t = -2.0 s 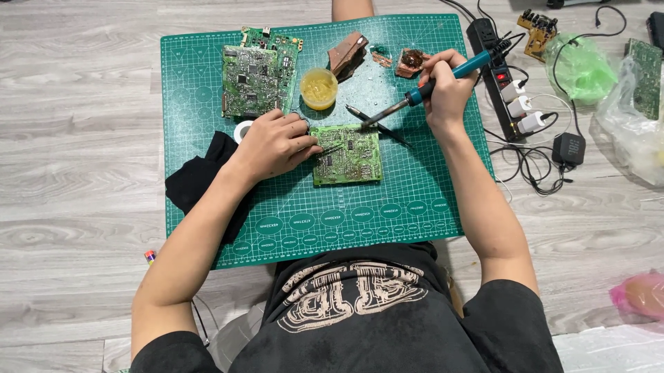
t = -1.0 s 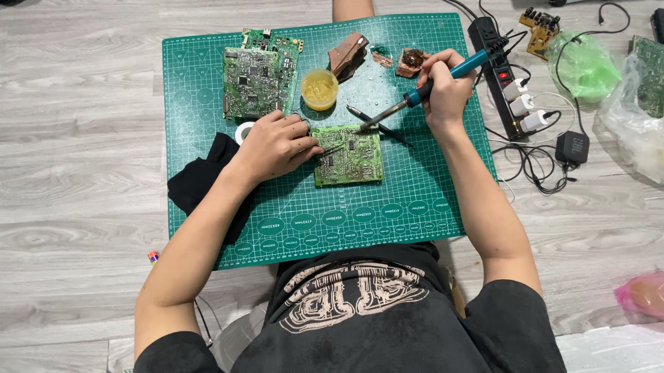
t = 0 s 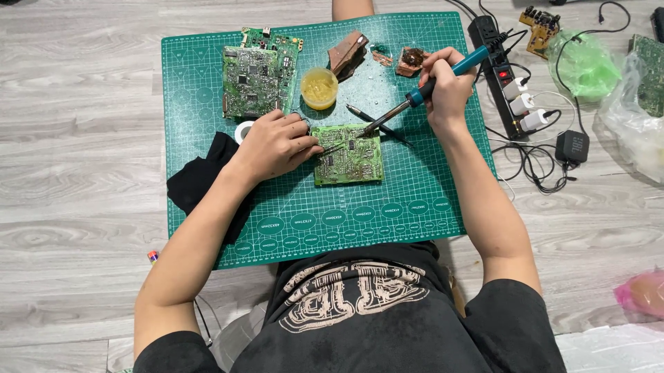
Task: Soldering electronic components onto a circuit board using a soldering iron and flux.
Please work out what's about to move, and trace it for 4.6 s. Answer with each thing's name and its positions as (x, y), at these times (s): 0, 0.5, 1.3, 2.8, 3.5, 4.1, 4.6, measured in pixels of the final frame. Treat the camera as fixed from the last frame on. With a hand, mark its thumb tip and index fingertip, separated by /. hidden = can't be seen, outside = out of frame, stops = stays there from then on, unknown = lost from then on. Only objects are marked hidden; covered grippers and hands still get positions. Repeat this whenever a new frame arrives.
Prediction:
teal-handled soldering iron: (423, 91) (417, 97) (411, 99) stops
right hand: (433, 64)/(427, 67) (423, 72)/(420, 73) (412, 79)/(408, 80) stops

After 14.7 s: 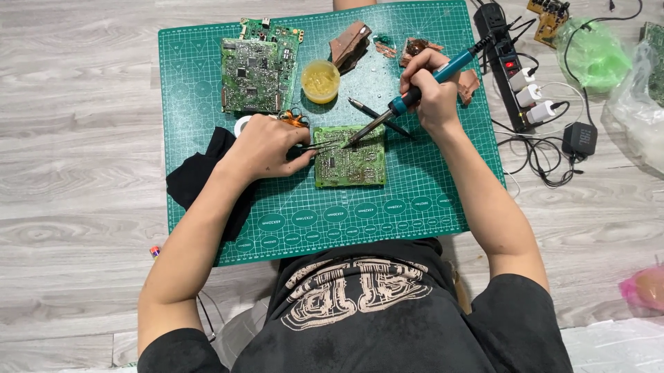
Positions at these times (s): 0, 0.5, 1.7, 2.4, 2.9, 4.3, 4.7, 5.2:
left hand: (309, 149)/(300, 140) (317, 184)/(316, 115) (324, 190)/(308, 116) stops

